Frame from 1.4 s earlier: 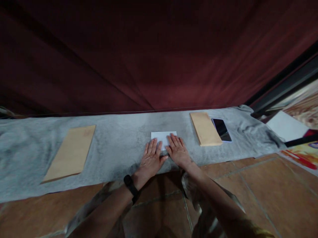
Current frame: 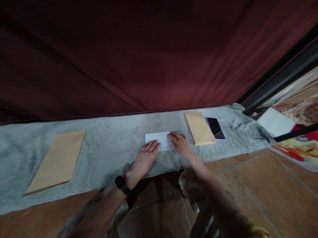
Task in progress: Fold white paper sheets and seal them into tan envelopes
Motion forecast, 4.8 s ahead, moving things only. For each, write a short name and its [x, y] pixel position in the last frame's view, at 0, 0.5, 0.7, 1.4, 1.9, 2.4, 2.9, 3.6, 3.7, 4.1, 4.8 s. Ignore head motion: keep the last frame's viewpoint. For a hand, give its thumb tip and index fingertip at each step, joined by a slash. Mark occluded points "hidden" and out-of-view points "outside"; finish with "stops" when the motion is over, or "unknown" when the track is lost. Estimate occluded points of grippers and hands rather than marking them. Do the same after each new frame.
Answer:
left hand: [152, 153]/[161, 145] [168, 161]/[170, 151] [171, 162]/[172, 151] [175, 162]/[175, 151] [174, 163]/[173, 153] [159, 153]/[154, 141] [161, 145]/[158, 136] [157, 145]/[150, 134] [156, 145]/[149, 134] [152, 144]/[146, 134] [160, 152]/[159, 141]
right hand: [172, 141]/[168, 136] [173, 142]/[169, 135] [174, 144]/[169, 135] [172, 138]/[170, 132] [163, 144]/[161, 137] [164, 145]/[164, 136] [164, 145]/[164, 136] [165, 146]/[165, 136] [165, 146]/[166, 136] [165, 146]/[165, 135] [169, 145]/[168, 136]

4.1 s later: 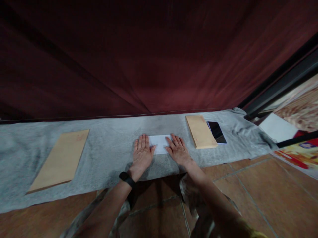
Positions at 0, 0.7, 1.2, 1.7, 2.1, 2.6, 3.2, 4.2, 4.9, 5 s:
folded white paper sheet: [158, 144] [158, 144] [158, 144] [161, 142] [170, 134] [160, 141] [158, 145] stops
left hand: [154, 146]/[148, 136] [161, 154]/[161, 143] [161, 154]/[160, 143] [162, 153]/[160, 142] [159, 141]/[163, 137] [157, 145]/[156, 142] [150, 146]/[144, 137] [151, 145]/[146, 133] [164, 158]/[164, 147] [163, 158]/[162, 147]
right hand: [167, 149]/[167, 138] [170, 148]/[170, 138] [174, 144]/[173, 140] [173, 142]/[171, 144] [174, 139]/[172, 138] [156, 155]/[155, 145] [173, 148]/[171, 144] [164, 150]/[164, 143] [168, 148]/[164, 143] [169, 148]/[164, 143]

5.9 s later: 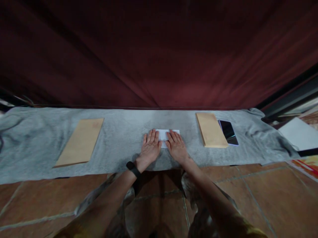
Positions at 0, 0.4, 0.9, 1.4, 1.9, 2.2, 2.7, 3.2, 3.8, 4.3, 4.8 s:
left hand: [160, 142]/[158, 132] [167, 143]/[164, 133] [165, 143]/[164, 133] [164, 144]/[162, 133] [158, 143]/[157, 133] [158, 143]/[157, 132] [158, 143]/[158, 133] [164, 153]/[162, 139] [163, 148]/[161, 139] [159, 144]/[159, 136] [160, 133]/[159, 132]
right hand: [166, 143]/[166, 134] [169, 143]/[167, 134] [170, 144]/[172, 134] [175, 145]/[175, 135] [179, 144]/[179, 135] [165, 145]/[165, 135] unknown

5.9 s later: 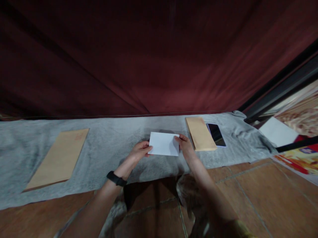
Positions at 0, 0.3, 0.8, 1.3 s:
folded white paper sheet: [164, 144] [160, 139] [160, 137] [160, 141]
right hand: [174, 137]/[174, 138] [169, 144]/[170, 143] [169, 144]/[172, 143] [170, 149]/[173, 148]

